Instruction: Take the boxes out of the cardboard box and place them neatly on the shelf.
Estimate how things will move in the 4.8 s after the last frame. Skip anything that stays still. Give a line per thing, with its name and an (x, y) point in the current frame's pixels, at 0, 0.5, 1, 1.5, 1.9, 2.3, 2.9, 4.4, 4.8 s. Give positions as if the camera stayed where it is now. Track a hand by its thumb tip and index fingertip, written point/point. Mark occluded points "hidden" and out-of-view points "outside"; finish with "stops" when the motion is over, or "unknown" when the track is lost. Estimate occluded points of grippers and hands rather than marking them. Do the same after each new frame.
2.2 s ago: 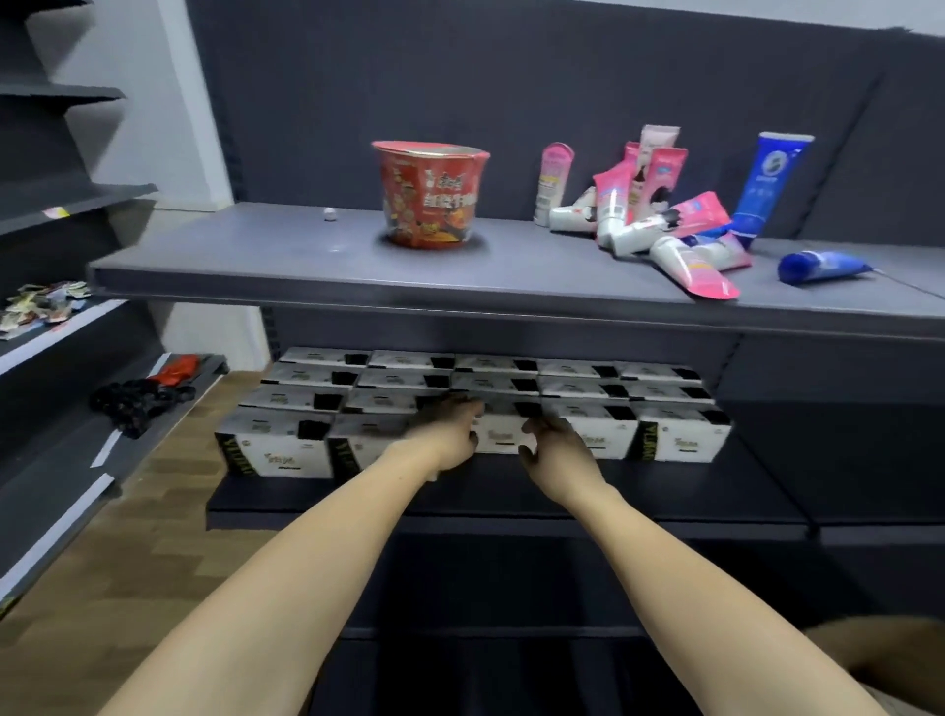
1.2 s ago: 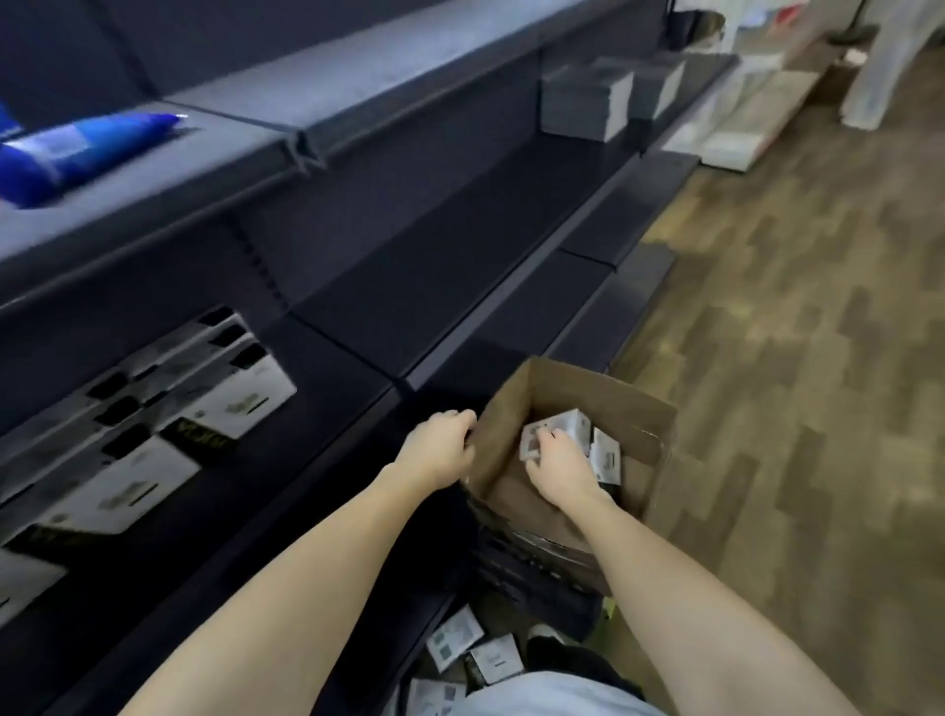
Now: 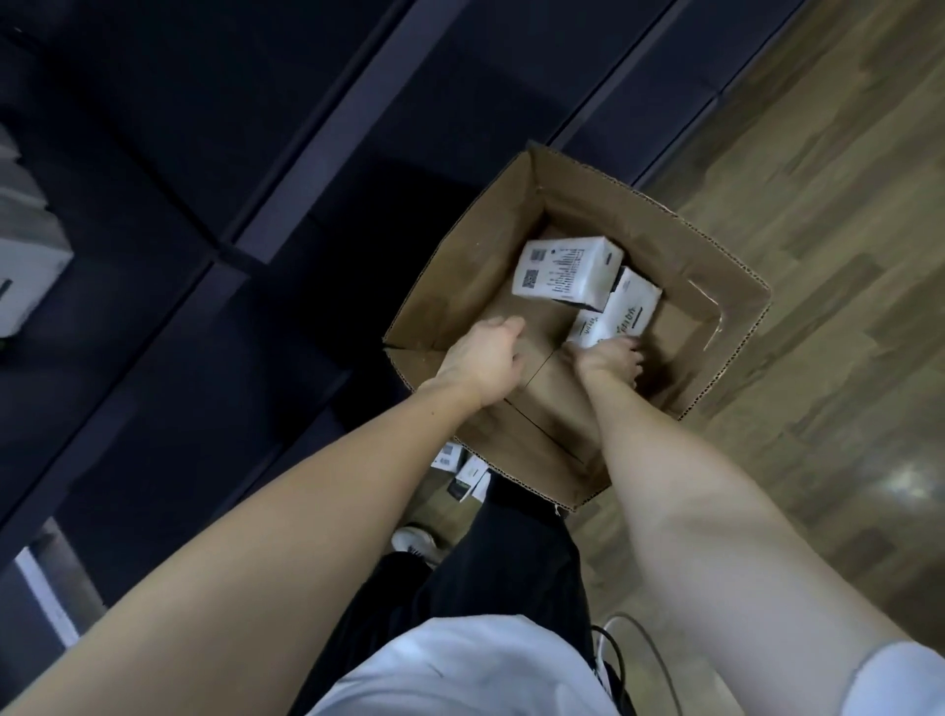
white and black tissue pack: (620, 313) (549, 370) (443, 399) (209, 456) outside outside outside outside outside
left hand: (514, 351)/(517, 334) (477, 367)/(481, 344) (356, 430)/(369, 398) (55, 481)/(51, 437) outside outside outside outside outside
right hand: (561, 343)/(634, 348) (523, 355)/(549, 372) (417, 443)/(464, 417) (169, 579)/(214, 463) outside outside outside outside outside

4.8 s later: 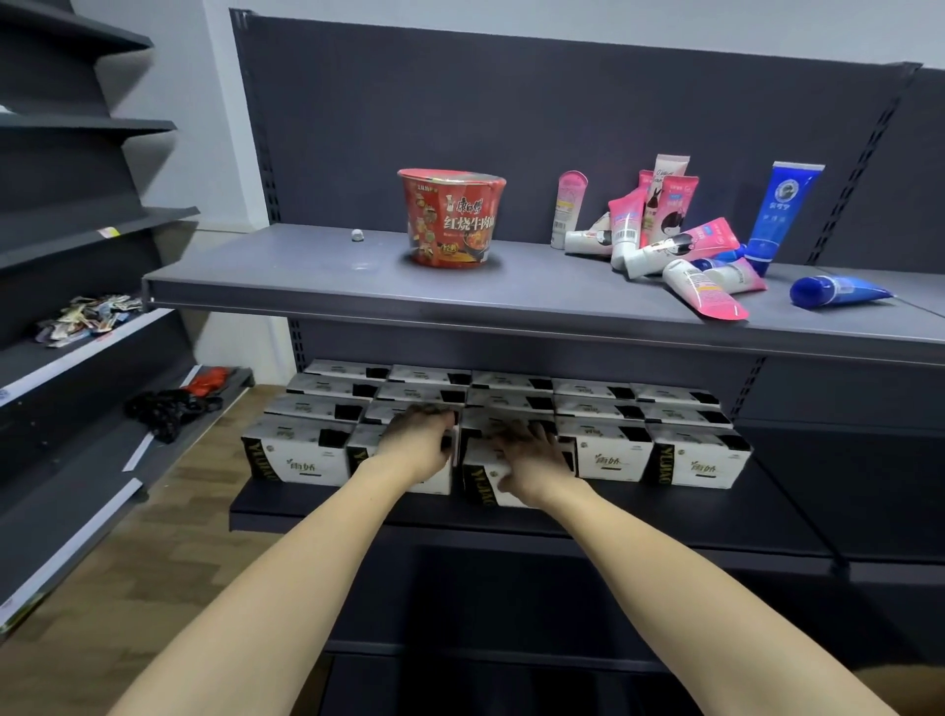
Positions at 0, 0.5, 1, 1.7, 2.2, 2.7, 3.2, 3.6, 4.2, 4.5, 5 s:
left hand: (450, 439)/(450, 428) (436, 454)/(441, 429) (437, 469)/(442, 425) (581, 487)/(588, 470) (788, 610)/(788, 595) outside outside outside outside outside outside
right hand: (503, 481)/(491, 430) (493, 468)/(480, 432) (494, 472)/(478, 429) (633, 509)/(632, 482) (841, 662)/(851, 640) outside outside outside outside outside outside

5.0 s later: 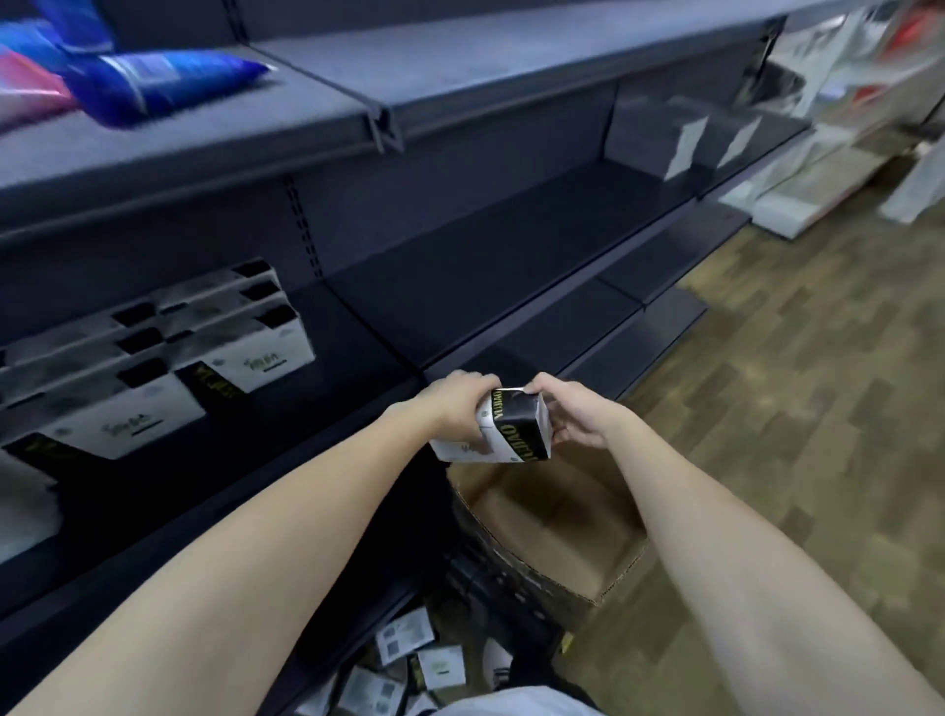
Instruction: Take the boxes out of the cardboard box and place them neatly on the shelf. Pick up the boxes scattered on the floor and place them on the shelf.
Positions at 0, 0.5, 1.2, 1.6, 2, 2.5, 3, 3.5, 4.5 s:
white and black tissue pack: (499, 427) (346, 419) (164, 432) (108, 463) (112, 456) stops
left hand: (487, 449)/(494, 406) (359, 436)/(348, 391) (75, 484)/(48, 444) outside outside outside (45, 603)/(39, 577) outside outside
right hand: (526, 389)/(520, 406) (402, 358)/(397, 387) (121, 430)/(167, 388) (86, 490)/(64, 433) (96, 466)/(37, 422) (96, 479)/(40, 422) (137, 557)/(125, 525) (344, 699)/(335, 673) outside

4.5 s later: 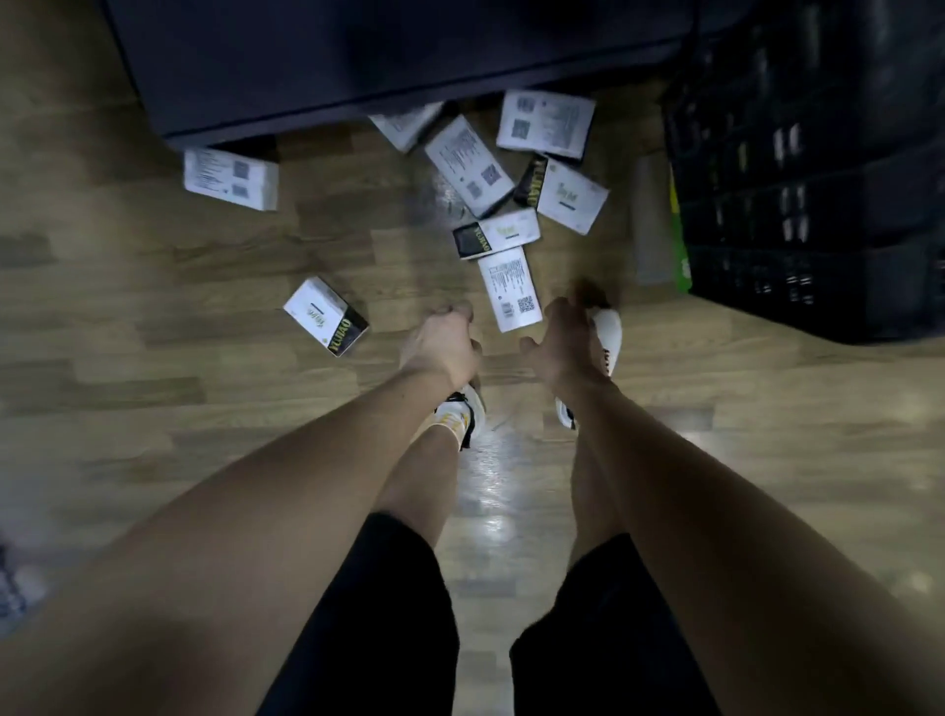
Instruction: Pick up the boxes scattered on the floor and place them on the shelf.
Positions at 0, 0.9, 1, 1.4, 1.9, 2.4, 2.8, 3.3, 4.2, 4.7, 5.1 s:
white and black tissue pack: (509, 289) (498, 284) (493, 288) (499, 305) (475, 201) hidden hidden hidden hidden hidden hidden
left hand: (466, 338)/(467, 317) (480, 296)/(483, 283) (476, 300)/(478, 288) (468, 312)/(470, 298) (362, 268)/(354, 246) unknown
right hand: (524, 335)/(550, 314) (490, 306)/(536, 289) (484, 311)/(535, 291) (493, 331)/(532, 298) (515, 302)/(585, 188) unknown

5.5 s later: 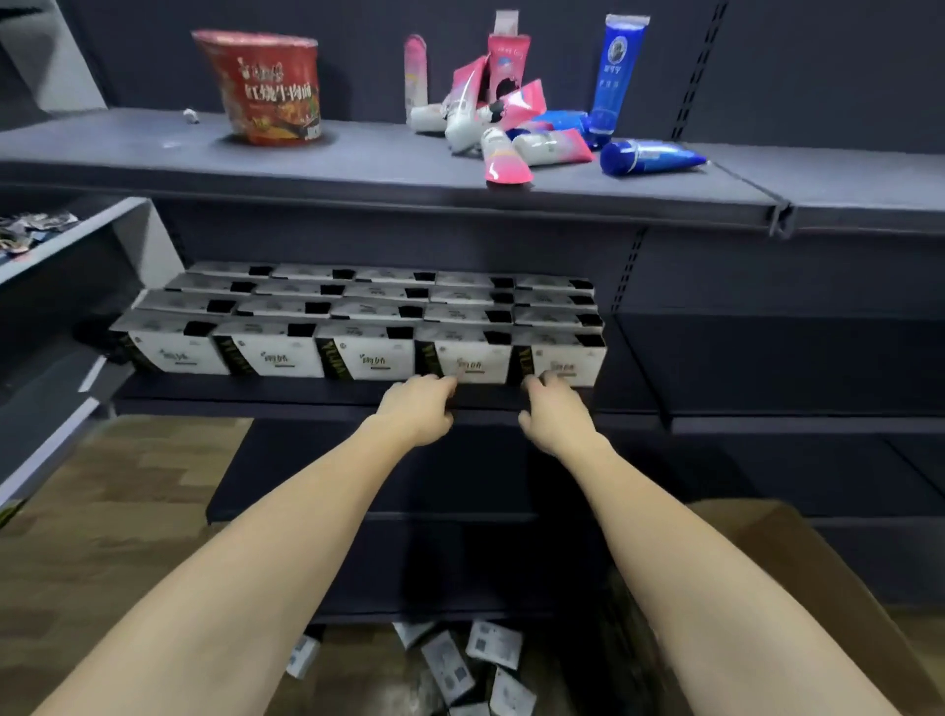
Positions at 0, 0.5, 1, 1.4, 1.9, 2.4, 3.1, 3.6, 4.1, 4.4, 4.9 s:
white and black tissue pack: (470, 710) (470, 710) (470, 710) (470, 710) (470, 710) outside (476, 699) (523, 625) (561, 476) (555, 442) (542, 437)
left hand: (449, 412)/(451, 390) (437, 565)/(441, 551) (457, 648)/(456, 635) (440, 702)/(444, 693) (423, 714)/(425, 704) (422, 712)/(428, 701) (433, 701)/(437, 689) (466, 620)/(464, 598) (534, 486)/(539, 429) (540, 450)/(532, 406) (493, 430)/(532, 381)
right hand: (525, 409)/(529, 383) (493, 597)/(499, 585) (503, 688)/(504, 662) outside/(475, 709) outside outside/(457, 699) outside/(492, 697) (515, 633)/(545, 603) (554, 493)/(566, 442) (572, 456)/(576, 405) (586, 417)/(577, 398)

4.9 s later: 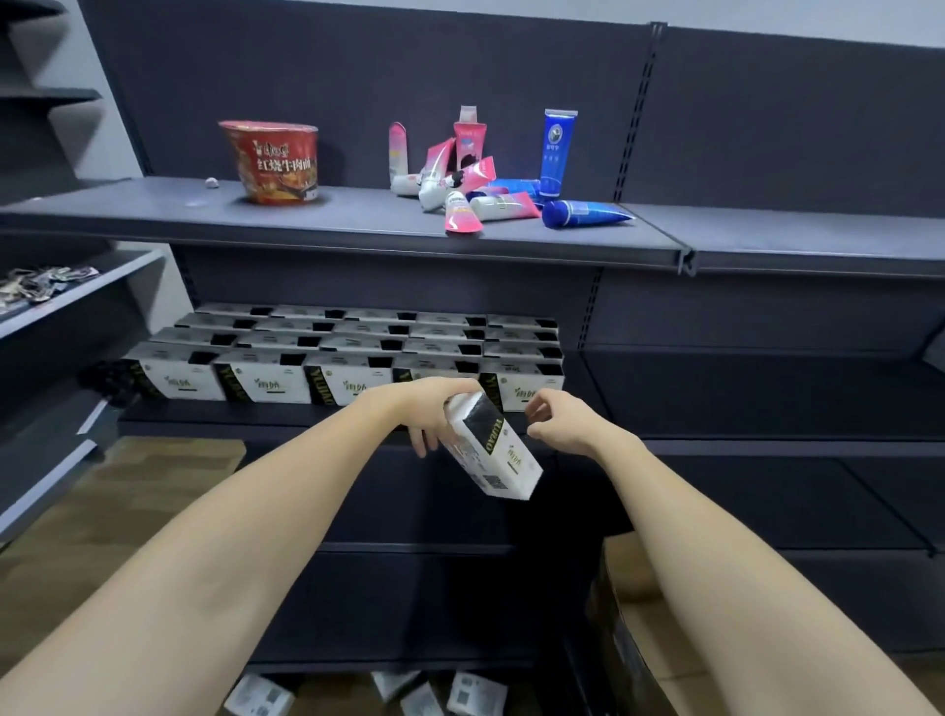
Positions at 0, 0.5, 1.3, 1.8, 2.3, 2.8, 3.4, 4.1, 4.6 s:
white and black tissue pack: (492, 446) (402, 445) (237, 386) (176, 393) (185, 397) (187, 394) (172, 395) (172, 395) hidden
left hand: (450, 440)/(485, 399) (384, 426)/(403, 401) (148, 404)/(149, 369) (76, 417)/(74, 411) (85, 414)/(86, 414) (90, 413)/(94, 414) (227, 443)/(235, 441) (430, 601)/(438, 598) (441, 664)/(447, 660)
right hand: (533, 430)/(527, 415) (440, 431)/(454, 405) (213, 400)/(239, 356) (144, 399)/(164, 357) (168, 398)/(173, 357) (179, 389)/(170, 353) (268, 457)/(276, 435) (472, 644)/(479, 628) outside/(480, 709)

